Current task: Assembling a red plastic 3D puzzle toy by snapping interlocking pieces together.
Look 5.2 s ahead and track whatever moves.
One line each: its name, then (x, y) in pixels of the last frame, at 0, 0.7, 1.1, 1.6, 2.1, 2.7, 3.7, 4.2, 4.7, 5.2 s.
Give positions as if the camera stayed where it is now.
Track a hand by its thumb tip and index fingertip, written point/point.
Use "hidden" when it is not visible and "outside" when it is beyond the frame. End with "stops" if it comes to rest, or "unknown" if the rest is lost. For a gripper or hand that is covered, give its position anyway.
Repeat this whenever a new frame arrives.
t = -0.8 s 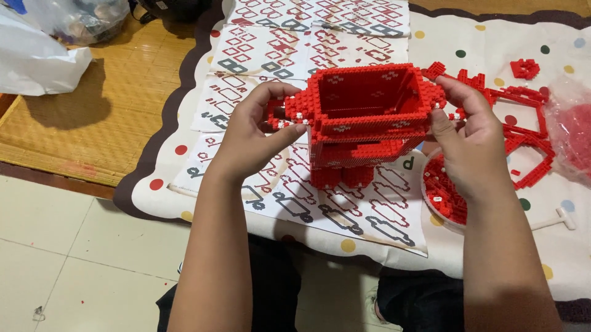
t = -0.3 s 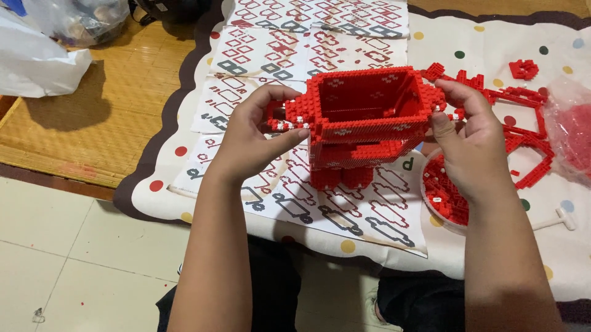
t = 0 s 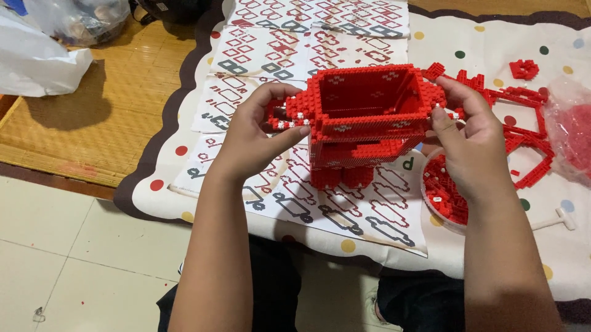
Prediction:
red rectangular brick frame with white flowers: (365, 98) (389, 86) (460, 111) (424, 117) (414, 119) (419, 96) (404, 113) (409, 122) (401, 127) (398, 86)
left hand: (307, 128)/(299, 99) (314, 115)/(295, 72) (390, 161)/(377, 119) (370, 125)/(361, 83) (340, 94)/(362, 97) (329, 100)/(341, 71) (366, 145)/(367, 100) (375, 155)/(378, 110) (365, 153)/(375, 114) (359, 137)/(362, 118)
right hand: (434, 106)/(438, 78) (495, 95)/(482, 70) (583, 84)/(521, 96) (552, 91)/(529, 111) (523, 90)/(495, 81) (518, 112)/(509, 60) (495, 113)/(475, 79) (506, 111)/(486, 78) (429, 149)/(445, 107) (417, 151)/(515, 64)

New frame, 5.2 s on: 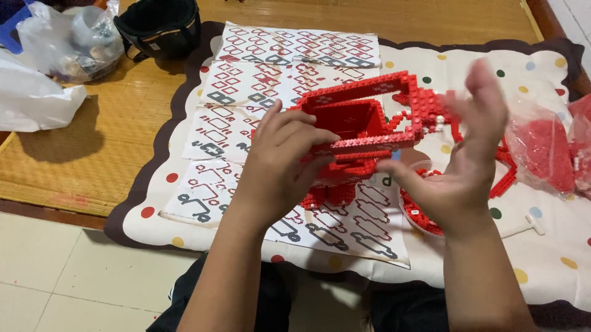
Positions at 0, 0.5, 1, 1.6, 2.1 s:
red rectangular brick frame with white flowers: (358, 114) (347, 96) (340, 137) (341, 141) (335, 169)
left hand: (331, 158)/(332, 142) (333, 145)/(348, 122) (312, 141)/(310, 126) (305, 124)/(317, 106) (292, 146)/(300, 129)
right hand: (379, 168)/(444, 96) (389, 176)/(390, 137) (397, 162)/(398, 131) (397, 154)/(425, 93) (384, 204)/(397, 122)

